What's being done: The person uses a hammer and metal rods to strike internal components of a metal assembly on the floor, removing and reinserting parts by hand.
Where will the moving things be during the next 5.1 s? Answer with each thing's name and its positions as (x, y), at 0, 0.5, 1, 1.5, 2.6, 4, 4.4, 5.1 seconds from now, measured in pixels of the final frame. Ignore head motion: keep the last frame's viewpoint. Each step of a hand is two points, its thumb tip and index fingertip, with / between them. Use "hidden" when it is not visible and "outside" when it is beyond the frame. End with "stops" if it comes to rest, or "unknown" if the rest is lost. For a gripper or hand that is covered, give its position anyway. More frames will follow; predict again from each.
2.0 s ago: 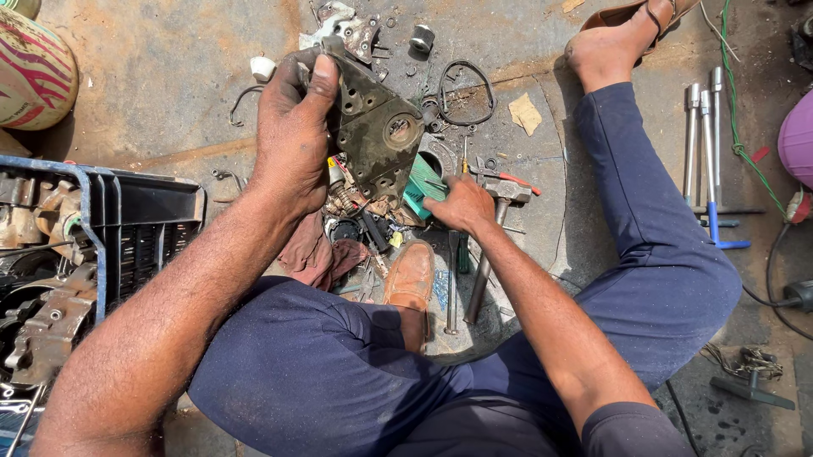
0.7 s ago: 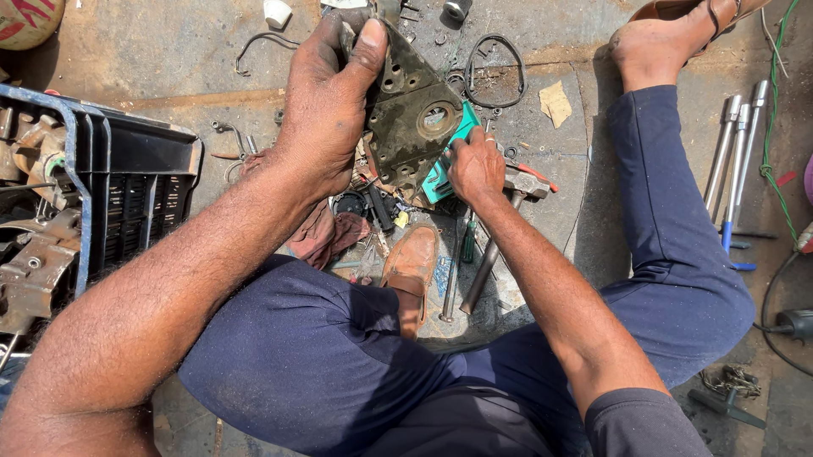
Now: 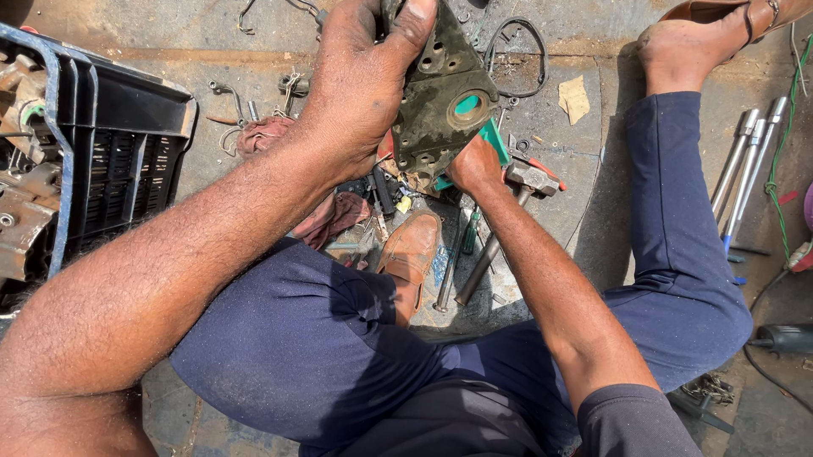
triangular metal bracket: (438, 89) (430, 81) (430, 77) (441, 106) hidden (635, 266) (620, 283) (665, 247)
green hex key case: (478, 146) (478, 139) (476, 140) (475, 157) (654, 227) outside hidden hidden
left hand: (427, 5)/(437, 8) outside outside (424, 7)/(433, 1) unknown
right hand: (440, 153)/(444, 134) (449, 156)/(452, 134) (443, 156)/(448, 146) (438, 175)/(437, 161) (701, 261)/(710, 240) outside (630, 364)/(631, 303) (638, 332)/(625, 278)

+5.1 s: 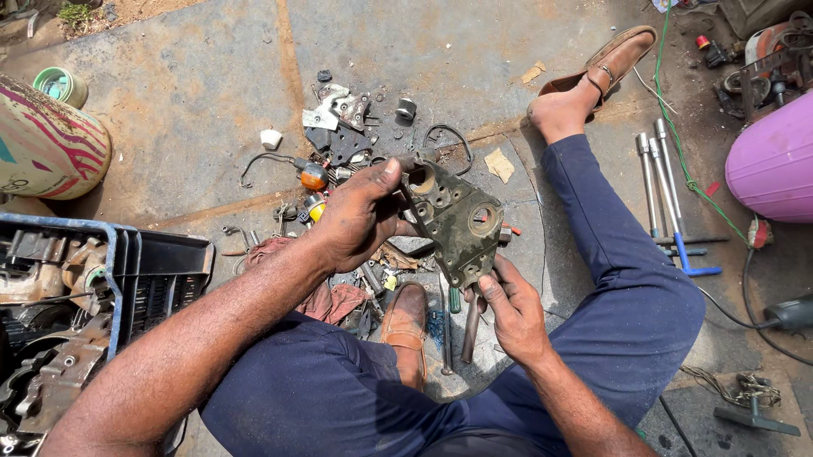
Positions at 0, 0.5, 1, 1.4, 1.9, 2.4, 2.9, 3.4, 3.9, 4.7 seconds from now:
triangular metal bracket: (455, 218) (456, 228) (458, 226) (459, 226) (457, 227) (445, 227) (449, 226) (413, 230) (404, 224) (414, 228)
left hand: (392, 161)/(426, 170) (420, 177)/(424, 167) (422, 212)/(425, 163) (421, 212)/(423, 165) (417, 209)/(418, 167) (407, 201)/(415, 178) (407, 210)/(413, 185) (385, 258)/(371, 226) (383, 247)/(359, 225) (385, 271)/(374, 255)
right hand: (482, 278)/(476, 252) (475, 293)/(474, 257) (499, 277)/(459, 294) (502, 277)/(459, 286) (495, 280)/(451, 273) (453, 295)/(481, 246) (459, 290)/(498, 235) (436, 255)/(440, 214) (421, 226)/(413, 193) (473, 260)/(487, 261)

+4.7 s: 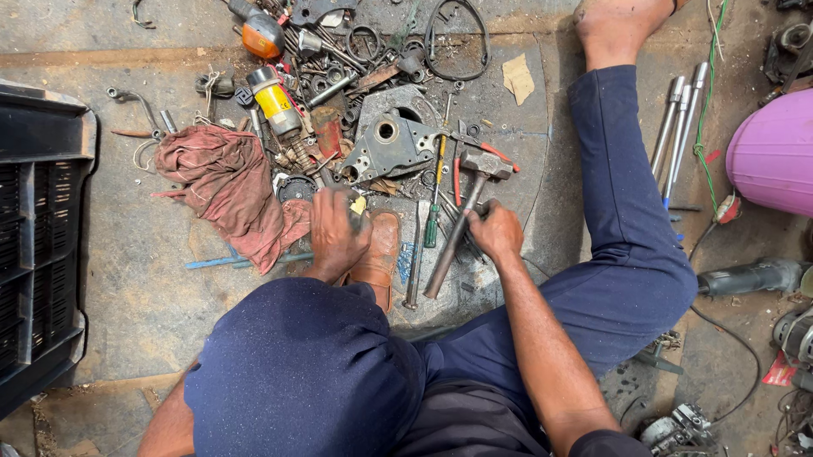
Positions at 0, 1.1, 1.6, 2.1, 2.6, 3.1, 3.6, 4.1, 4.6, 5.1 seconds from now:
steel punch rod: (417, 256) (394, 208) (343, 117) (358, 111) (362, 112) (366, 96) (372, 99) (366, 96) (378, 87) (376, 82)
metal-handled hammer: (462, 218) (462, 218) (462, 218) (462, 218) (462, 218) (478, 227) (495, 286) (493, 278) (509, 271) (507, 276)
left hand: (365, 215)/(354, 194) (409, 224)/(410, 211) (370, 127)/(363, 114) (385, 116)/(383, 102) (390, 118)/(387, 105) (382, 118)/(378, 110) (375, 146)/(367, 132) (397, 120)/(385, 122) (449, 110)/(425, 112) (445, 103)/(413, 106)
right hand: (467, 209)/(482, 212) (472, 217)/(472, 219) (468, 221)/(475, 220) (466, 217)/(473, 218) (465, 216)/(476, 216) (470, 218)/(469, 215) (476, 293)/(475, 290) (491, 285)/(491, 283) (529, 281)/(525, 277) (527, 289)/(521, 285)

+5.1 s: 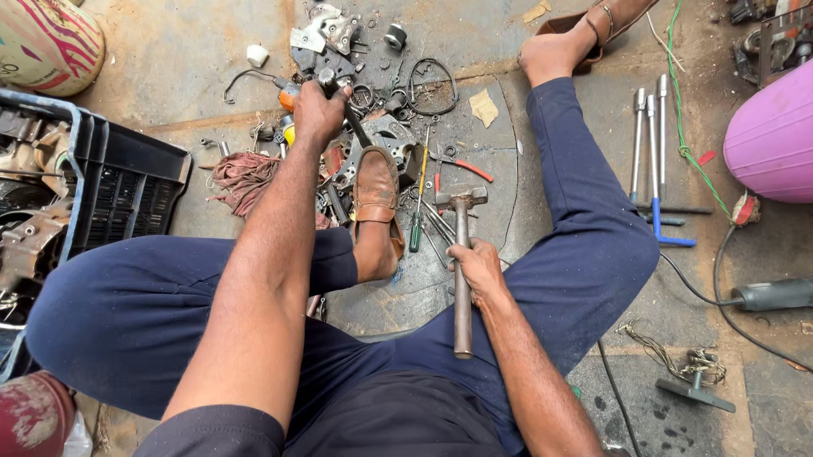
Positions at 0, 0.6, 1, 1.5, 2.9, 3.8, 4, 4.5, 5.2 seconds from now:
steel punch rod: (347, 112) (332, 91) (336, 97) (338, 102) (330, 84) (350, 109) (318, 98) (298, 94) (311, 93)
metal-handled hammer: (462, 264) (451, 245) (449, 265) (457, 237) (380, 113) (417, 174) (418, 178) (423, 186) (424, 197)
left hand: (347, 88)/(332, 96) (340, 77)/(330, 79) (344, 88)/(331, 89) (346, 83)/(340, 91) (347, 63)/(338, 66) (361, 92)/(356, 108) (305, 62)/(312, 79) (275, 53)/(290, 70) (301, 56)/(315, 70)
right hand: (450, 250)/(451, 252) (436, 234)/(440, 235) (433, 252)/(440, 253) (436, 230)/(446, 230) (362, 115)/(382, 75) (396, 163)/(422, 135) (398, 170)/(424, 142) (405, 176)/(426, 145) (405, 185)/(430, 157)

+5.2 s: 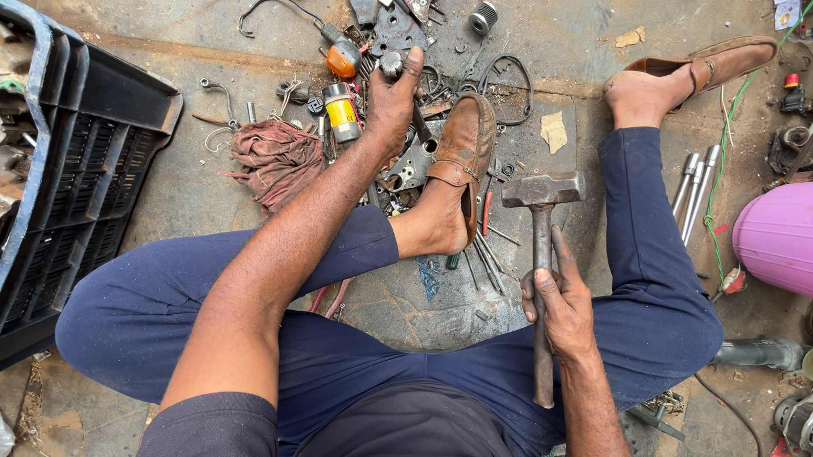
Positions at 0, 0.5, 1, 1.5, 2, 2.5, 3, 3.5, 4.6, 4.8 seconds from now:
steel punch rod: (406, 98) (407, 100) (428, 104) (396, 94) (400, 93) (405, 94) (406, 92) (408, 95) (425, 106) (423, 96)
metal-handled hammer: (542, 277) (527, 219) (514, 112) (547, 189) (540, 199) (539, 201) (535, 200) (532, 199) (464, 144) (514, 179)
left hand: (418, 57)/(412, 65) (433, 76)/(431, 97) (460, 99)/(449, 106) (432, 78)/(409, 82) (436, 79)/(419, 95) (438, 80)/(423, 94) (437, 79)/(423, 95) (439, 81)/(424, 98) (451, 92)/(444, 94) (447, 85)/(435, 87)
right hand: (538, 270)/(553, 233) (524, 230)/(538, 177) (494, 155)/(511, 85) (545, 212)/(558, 147) (540, 217)/(550, 162) (535, 216)/(547, 163) (532, 215)/(541, 162) (529, 214)/(539, 161) (496, 166)/(497, 114) (516, 188)/(523, 132)

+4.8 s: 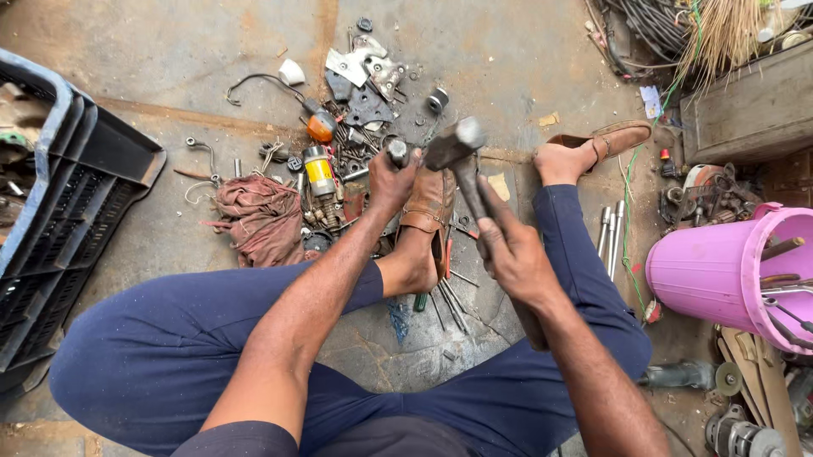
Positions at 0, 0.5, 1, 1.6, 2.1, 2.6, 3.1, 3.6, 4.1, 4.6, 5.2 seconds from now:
steel punch rod: (398, 157) (380, 153) (396, 166) (396, 161) (395, 162) (389, 155) (402, 156) (398, 159) (376, 149) (378, 154) (394, 173)
metal-handled hammer: (480, 218) (509, 228) (507, 224) (468, 216) (515, 196) (526, 202) (708, 185) (591, 136) (495, 218) (514, 240) (513, 253)
left hand: (418, 149)/(407, 151) (406, 140)/(393, 154) (420, 157)/(409, 167) (420, 152)/(408, 148) (429, 157)/(411, 170) (417, 152)/(404, 166) (421, 152)/(412, 164) (418, 154)/(411, 162) (403, 143)/(391, 148) (399, 143)/(399, 153) (415, 163)/(408, 180)
right hand: (483, 225)/(484, 183) (512, 232)/(518, 191) (520, 234)/(525, 190) (470, 220)/(475, 179) (526, 208)/(505, 206) (531, 210)/(510, 205) (797, 162)/(718, 142) (589, 187)/(557, 194) (493, 209)/(484, 233) (518, 226)/(498, 248) (517, 239)/(497, 259)

